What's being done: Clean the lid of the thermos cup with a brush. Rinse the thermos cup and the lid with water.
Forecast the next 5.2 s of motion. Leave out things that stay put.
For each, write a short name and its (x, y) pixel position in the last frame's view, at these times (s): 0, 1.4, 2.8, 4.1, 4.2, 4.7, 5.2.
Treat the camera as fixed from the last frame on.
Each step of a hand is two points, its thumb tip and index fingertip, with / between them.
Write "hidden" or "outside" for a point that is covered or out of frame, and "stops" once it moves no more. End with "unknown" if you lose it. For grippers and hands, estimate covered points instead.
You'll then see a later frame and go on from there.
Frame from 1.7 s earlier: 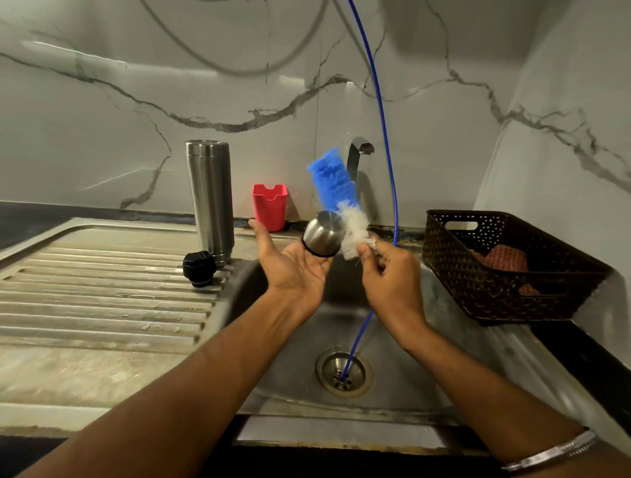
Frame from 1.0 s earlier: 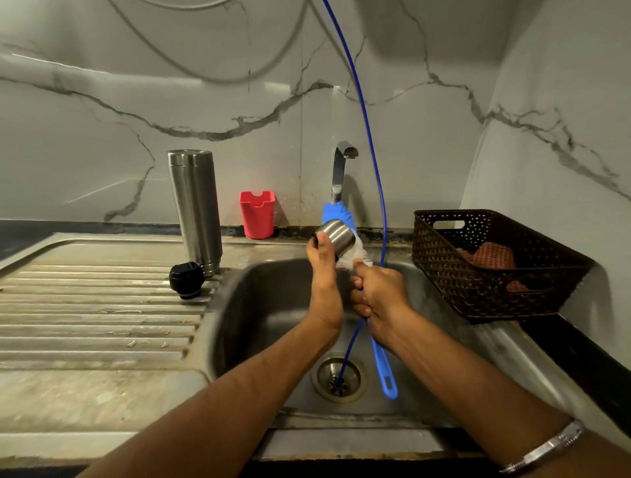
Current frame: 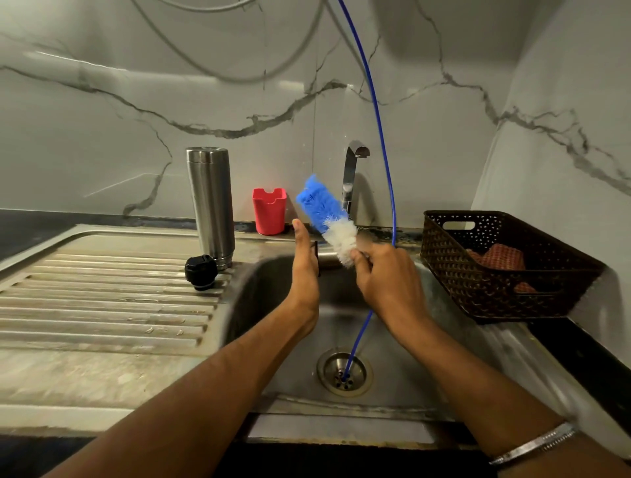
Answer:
blue and white bottle brush: (341, 237) (331, 243) (276, 161) (268, 171) stops
steel thermos cup lid: (326, 256) (302, 251) (185, 307) stops
steel thermos body: (211, 207) (211, 207) (215, 203) (213, 204) (213, 204) (214, 204) (311, 226)
metal faucet handle: (347, 193) (347, 193) (347, 193) (340, 214) stops
left hand: (299, 224)/(327, 221) (322, 260)/(312, 253) (235, 189)/(190, 146) (233, 193)/(200, 173) (233, 193)/(200, 173) (234, 194)/(203, 172) (324, 209)/(302, 193)
right hand: (353, 248)/(355, 242) (344, 258)/(337, 255) (276, 140)/(273, 131) (337, 218)/(348, 216) (338, 219)/(348, 215) (338, 221)/(346, 212) (349, 234)/(345, 244)

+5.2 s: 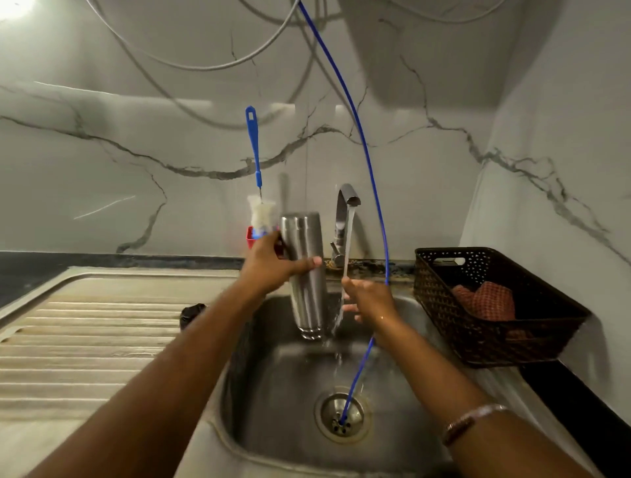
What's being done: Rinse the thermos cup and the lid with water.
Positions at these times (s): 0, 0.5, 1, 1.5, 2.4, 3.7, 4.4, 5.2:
steel thermos body: (306, 276) (355, 345) (359, 351) (365, 340) (363, 334) (357, 334) (356, 333) (366, 326)
left hand: (319, 261)/(297, 242) (351, 313)/(345, 319) (341, 297)/(343, 310) (362, 273)/(356, 282) (344, 267)/(351, 280) (336, 246)/(339, 244) (338, 245)/(342, 244) (344, 247)/(345, 240)
right hand: (343, 279)/(340, 288) (339, 353)/(339, 319) (343, 355)/(347, 329) (356, 347)/(350, 314) (343, 339)/(352, 304) (339, 331)/(355, 299) (342, 330)/(355, 298) (348, 320)/(365, 290)

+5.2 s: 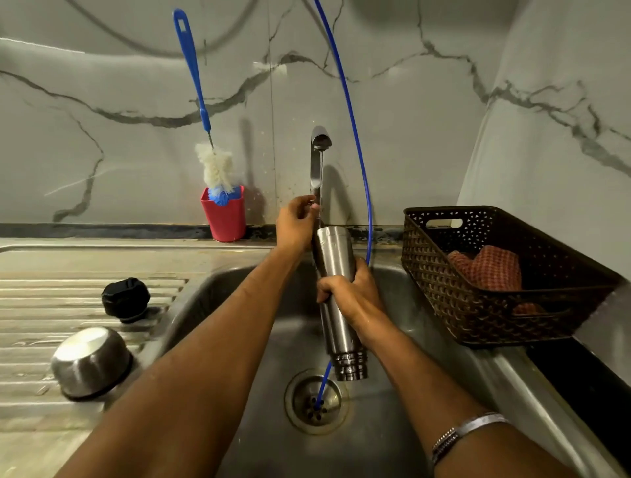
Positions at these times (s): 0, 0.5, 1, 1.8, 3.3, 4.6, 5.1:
steel thermos body: (340, 301) (335, 299) (331, 309) (321, 300) (322, 278) (315, 270) (318, 276)
left hand: (317, 207)/(319, 200) (310, 209)/(315, 204) (340, 245)/(320, 245) (333, 243)/(303, 238) (296, 236)/(325, 254) (296, 244)/(321, 262) (296, 248)/(311, 255)
right hand: (319, 294)/(342, 258) (316, 290)/(339, 254) (300, 308)/(317, 262) (293, 296)/(321, 260) (334, 245)/(312, 284) (317, 246)/(342, 225) (326, 242)/(319, 252)

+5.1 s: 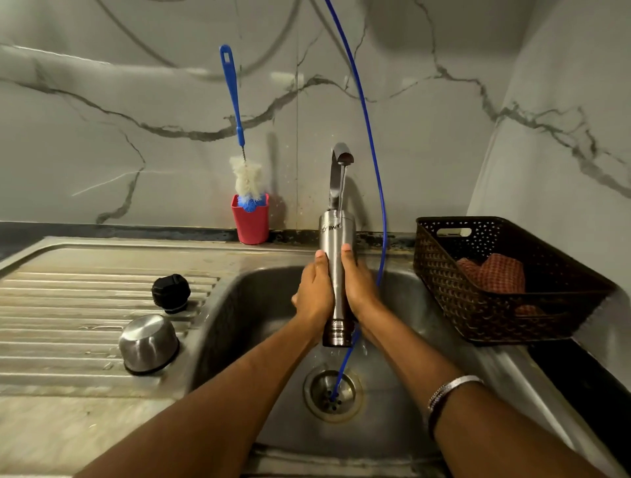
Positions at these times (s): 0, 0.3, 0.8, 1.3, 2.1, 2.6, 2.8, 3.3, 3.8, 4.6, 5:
steel thermos body: (337, 277) (340, 291) (310, 276) (326, 302) (331, 323) (327, 317) (336, 318) (319, 317) (327, 306) (336, 305) (325, 328)
left hand: (319, 251)/(331, 258) (339, 243)/(331, 243) (287, 244)/(253, 271) (349, 316)/(337, 273) (359, 309)/(337, 286) (347, 312)/(347, 288) (359, 315)/(349, 287) (345, 312)/(334, 290) (332, 312)/(338, 274) (313, 291)/(318, 277) (307, 298)/(321, 276)
right hand: (346, 247)/(338, 256) (350, 254)/(329, 276) (350, 262)/(355, 293) (332, 261)/(345, 258) (316, 262)/(324, 269) (316, 253)/(318, 251) (324, 258)/(326, 257) (338, 261)/(342, 264) (318, 284)/(335, 261) (320, 286)/(341, 263) (313, 296)/(332, 278)

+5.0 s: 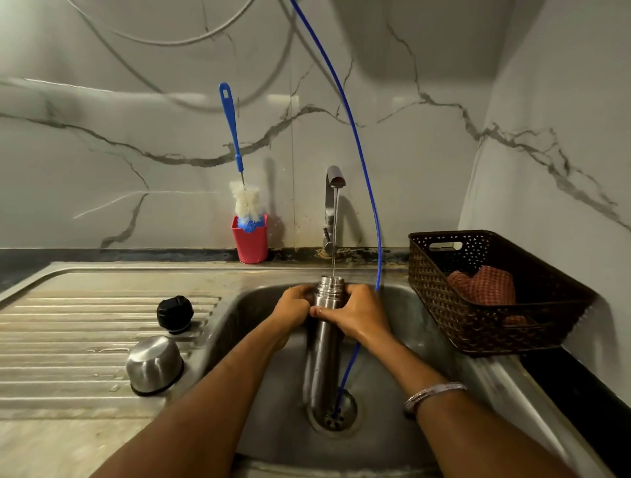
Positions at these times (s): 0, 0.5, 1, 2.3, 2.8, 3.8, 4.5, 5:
steel thermos body: (324, 345) (326, 349) (310, 355) (336, 320) (329, 317) (333, 277) (328, 305) (342, 295)
left hand: (306, 315)/(319, 293) (314, 315)/(325, 307) (324, 295)/(327, 332) (302, 273)/(323, 301) (309, 280)/(321, 313) (307, 267)/(321, 264) (340, 293)/(318, 269) (329, 278)/(331, 267)
right hand: (311, 314)/(329, 295) (305, 312)/(336, 302) (319, 305)/(332, 325) (314, 307)/(336, 268) (311, 302)/(333, 262) (354, 276)/(332, 294) (345, 304)/(333, 313) (326, 304)/(358, 273)

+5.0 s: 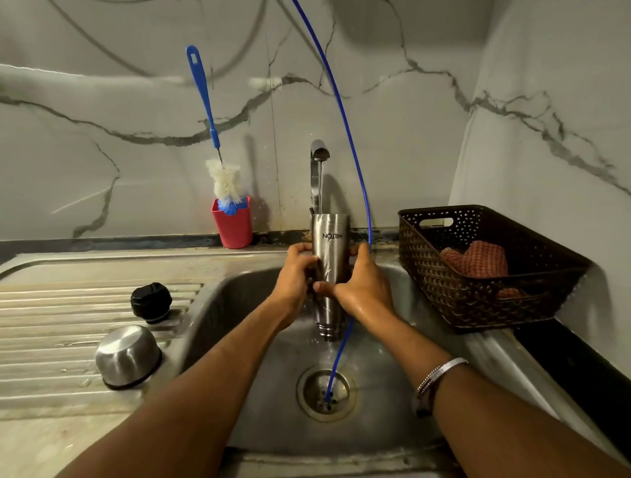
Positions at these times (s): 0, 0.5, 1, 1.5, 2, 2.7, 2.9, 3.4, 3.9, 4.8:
steel thermos body: (330, 275) (311, 261) (319, 293) (316, 306) (306, 284) (288, 256) (286, 274) (284, 278) (287, 268) (275, 274)
left hand: (315, 258)/(318, 247) (327, 267)/(297, 235) (335, 279)/(308, 256) (331, 288)/(309, 268) (322, 263)/(289, 246) (302, 287)/(277, 263) (302, 294)/(279, 276) (304, 297)/(283, 285) (304, 295)/(283, 280) (292, 289)/(267, 250)
right hand: (313, 284)/(346, 252) (314, 284)/(328, 241) (325, 296)/(322, 258) (310, 224)/(320, 225) (327, 231)/(324, 238) (281, 299)/(295, 256) (288, 307)/(294, 271) (289, 311)/(295, 273) (292, 306)/(300, 268) (284, 292)/(292, 234)

